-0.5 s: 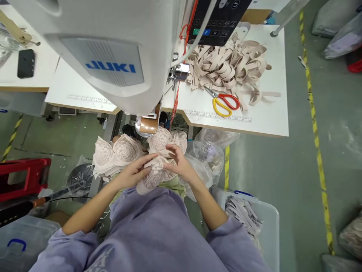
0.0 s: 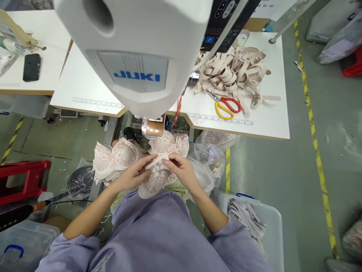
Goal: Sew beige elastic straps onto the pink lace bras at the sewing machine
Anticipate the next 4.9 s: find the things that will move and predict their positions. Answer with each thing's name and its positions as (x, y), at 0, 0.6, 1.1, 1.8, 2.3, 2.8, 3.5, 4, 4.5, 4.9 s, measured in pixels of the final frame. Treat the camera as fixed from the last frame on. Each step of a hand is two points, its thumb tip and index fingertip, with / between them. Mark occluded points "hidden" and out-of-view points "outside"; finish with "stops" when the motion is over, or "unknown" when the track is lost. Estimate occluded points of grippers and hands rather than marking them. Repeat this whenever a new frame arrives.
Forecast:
pink lace bra: (157, 174) (158, 176) (159, 175) (158, 177) (158, 177) (156, 173) (154, 169) (155, 180) (154, 196) (163, 180)
left hand: (151, 171)/(156, 155) (150, 170)/(149, 175) stops
right hand: (164, 162)/(164, 164) (212, 23)/outside (210, 11)/(234, 4) (212, 5)/(231, 6) (212, 6)/(233, 7) (198, 28)/(244, 1) (176, 159)/(181, 155) (189, 205)/(182, 206) unknown

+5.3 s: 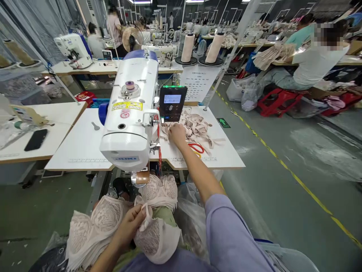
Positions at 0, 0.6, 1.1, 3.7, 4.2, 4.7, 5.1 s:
pink lace bra: (156, 236) (144, 240) (139, 250) (142, 204) (144, 202) (146, 201) (148, 191)
beige elastic strap: hidden (154, 189) (156, 210) (149, 181) (150, 180) (150, 180) hidden
left hand: (147, 209)/(147, 219) (142, 214)/(142, 215) (151, 224)/(145, 236) (142, 182)/(149, 178) (142, 182)/(148, 179) (142, 183)/(147, 180) (135, 185)/(140, 184)
right hand: (169, 130)/(168, 130) (157, 182)/(158, 188) (164, 183)/(167, 185) unknown

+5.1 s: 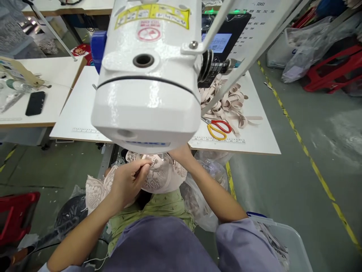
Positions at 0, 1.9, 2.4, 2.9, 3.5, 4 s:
left hand: (147, 166)/(152, 164) (161, 172)/(161, 156) (160, 172)/(161, 156) (160, 173)/(161, 157) (144, 159)/(146, 156) (148, 169)/(144, 172)

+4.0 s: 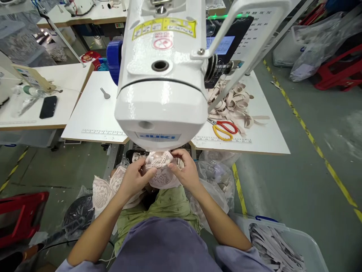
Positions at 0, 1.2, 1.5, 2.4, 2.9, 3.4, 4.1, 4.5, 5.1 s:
pink lace bra: (161, 168) (150, 200) (158, 195) (161, 181) (149, 179) (146, 186) (145, 183) (145, 181) (152, 186)
beige elastic strap: hidden (81, 177) (104, 185) (172, 189) (157, 171) (164, 192) (154, 189) (154, 197) (164, 197)
left hand: (155, 167)/(150, 170) (41, 159)/(36, 162) (79, 168)/(85, 170) unknown
right hand: (168, 163)/(171, 154) (177, 197)/(177, 197) (174, 183)/(174, 179) (170, 168)/(168, 171) (157, 185)/(158, 180) (163, 193)/(161, 186) (157, 192)/(153, 190) (155, 187)/(152, 185) (165, 196)/(162, 194)

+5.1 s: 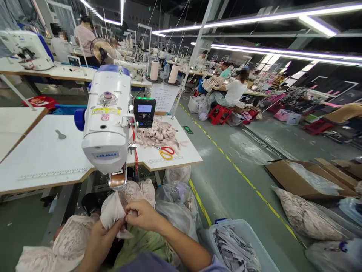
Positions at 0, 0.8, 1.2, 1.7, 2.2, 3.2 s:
pink lace bra: (114, 212) (115, 206) (116, 204) (116, 206) (116, 203) (105, 185)
beige elastic strap: (127, 219) (127, 214) (129, 211) (125, 214) (125, 211) (125, 180)
left hand: (124, 216)/(122, 224) (119, 216)/(119, 221) (123, 216)/(124, 218) (124, 212)/(119, 220) (124, 205)/(121, 211) (114, 202)/(120, 187)
right hand: (127, 218)/(124, 217) (130, 214)/(133, 211) (131, 213)/(131, 210) (126, 213)/(126, 214) (125, 209)/(125, 210) (126, 179)/(130, 177)

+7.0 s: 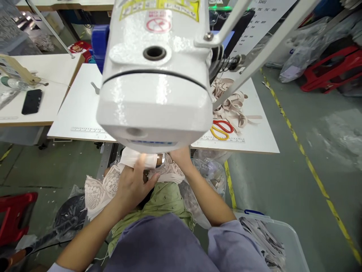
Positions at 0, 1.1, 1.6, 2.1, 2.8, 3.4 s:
pink lace bra: (140, 159) (147, 188) (150, 174) (151, 177) (148, 176) (145, 179)
beige elastic strap: hidden (149, 187) (148, 183) (150, 183) (141, 180) (143, 182)
red and yellow scissors: (220, 129) (220, 129) (220, 129) (220, 129) (215, 139) (156, 208)
left hand: (155, 171)/(147, 151) (151, 186)/(150, 198) (147, 186)/(150, 194) (149, 185)/(150, 193) (142, 179)/(143, 191) (142, 182)/(145, 192)

